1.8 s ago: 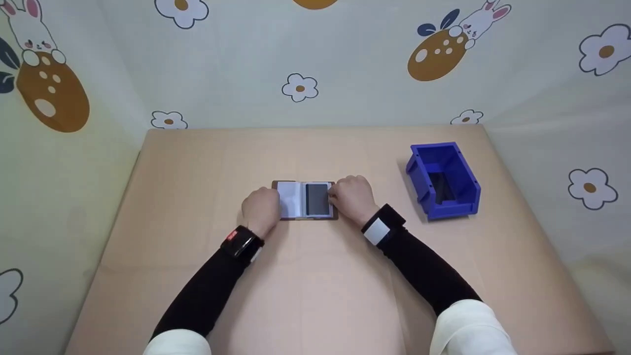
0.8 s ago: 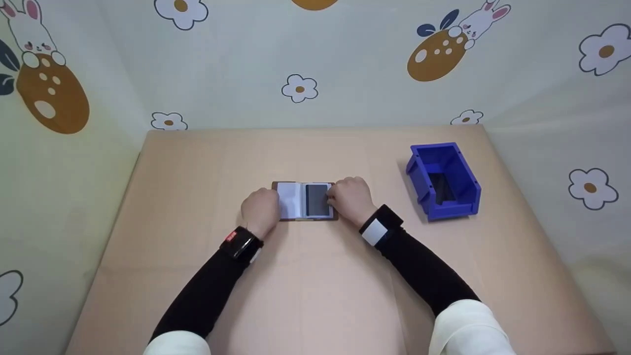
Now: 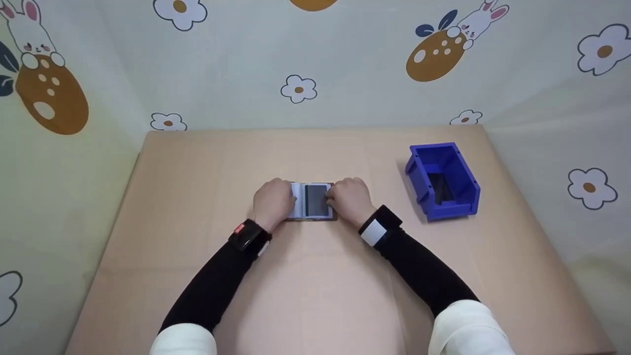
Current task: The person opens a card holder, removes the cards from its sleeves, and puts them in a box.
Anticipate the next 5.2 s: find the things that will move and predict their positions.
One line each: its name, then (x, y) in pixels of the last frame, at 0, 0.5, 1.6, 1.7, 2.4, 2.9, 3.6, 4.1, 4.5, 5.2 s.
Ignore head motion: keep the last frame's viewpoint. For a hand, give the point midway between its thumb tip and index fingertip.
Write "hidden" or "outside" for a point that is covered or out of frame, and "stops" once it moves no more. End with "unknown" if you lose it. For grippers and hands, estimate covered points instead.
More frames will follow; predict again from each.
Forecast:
black card: (317, 200) (317, 200) (316, 200) (316, 200) (316, 200) (311, 201) (299, 197) (296, 190) (297, 185) (306, 176)
left hand: (285, 201) (296, 205) (298, 209) (299, 209) (301, 210) (294, 210) (280, 205) (276, 200) (276, 195) (287, 189)
right hand: (325, 204) (325, 204) (325, 205) (325, 204) (326, 206) (325, 206) (325, 206) (325, 206) (325, 205) (318, 188)

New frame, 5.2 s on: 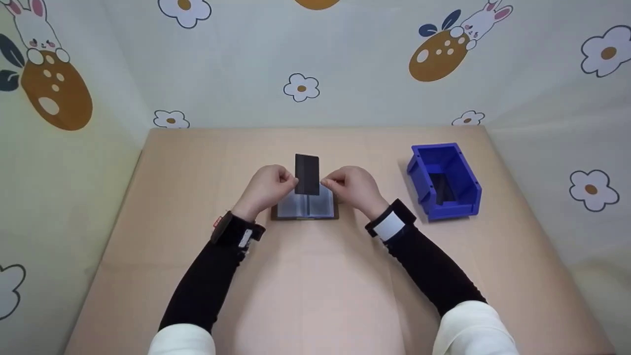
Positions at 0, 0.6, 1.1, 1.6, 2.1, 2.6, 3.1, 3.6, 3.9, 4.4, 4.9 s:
black card: (308, 175) (312, 178) (314, 179) (347, 167) (399, 155) (433, 156) (449, 167) (442, 186) hidden hidden hidden
left hand: (288, 187) (294, 191) (296, 193) (283, 197) (277, 203) stops
right hand: (319, 187) (319, 187) (323, 186) (357, 175) (409, 161) (443, 162) (459, 172) (455, 173) (432, 168) (373, 178) (339, 188)

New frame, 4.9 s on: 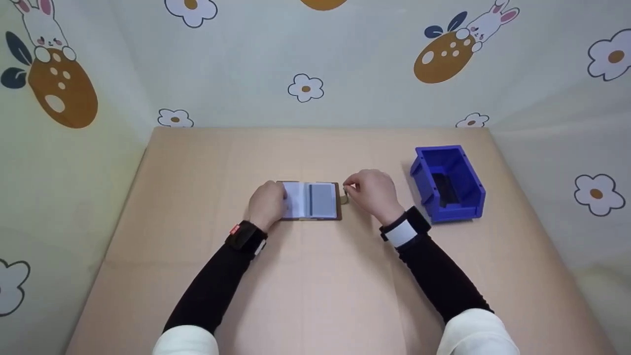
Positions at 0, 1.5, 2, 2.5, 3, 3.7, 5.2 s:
left hand: (278, 204) (277, 207) (277, 207) (278, 207) (277, 207) (278, 206) (300, 213)
right hand: (342, 189) (327, 202) (327, 203) (319, 206) (315, 205) stops

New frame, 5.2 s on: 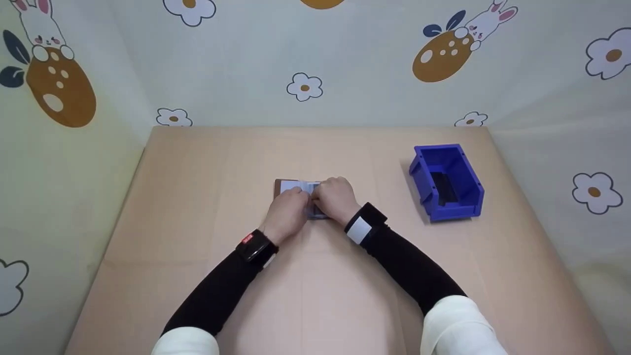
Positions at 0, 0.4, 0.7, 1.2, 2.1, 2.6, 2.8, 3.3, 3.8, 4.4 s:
left hand: (299, 212) (302, 210) (300, 208) (292, 208) (272, 210) stops
right hand: (311, 206) (314, 204) (318, 202) (319, 203) (319, 203) (319, 203) (319, 201) (327, 198) stops

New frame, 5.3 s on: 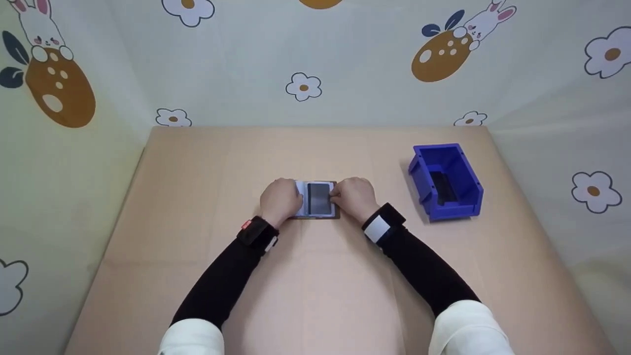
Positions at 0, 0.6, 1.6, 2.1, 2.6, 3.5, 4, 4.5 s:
black card: (319, 198) (319, 198) (318, 198) (311, 197) (304, 185) (306, 176) (307, 175) (315, 177)
left hand: (289, 201) (298, 207) (302, 206) (293, 204) (284, 196) (285, 186) (289, 186) (297, 188)
right hand: (327, 200) (327, 200) (326, 201) (326, 201) (326, 201) (327, 200) (329, 187) (322, 186)

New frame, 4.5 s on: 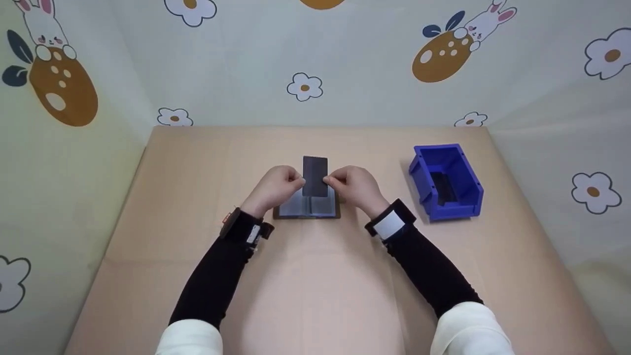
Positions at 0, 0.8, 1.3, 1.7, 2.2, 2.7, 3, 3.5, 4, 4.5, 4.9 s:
black card: (315, 177) (319, 177) (340, 173) (371, 166) (414, 159) (453, 165) (445, 186) (445, 186) hidden hidden hidden
left hand: (298, 187) (300, 190) (278, 195) (272, 202) stops
right hand: (323, 185) (327, 183) (348, 179) (379, 173) (422, 165) (462, 172) (462, 173) (445, 170) (384, 172) (339, 185) (330, 192)

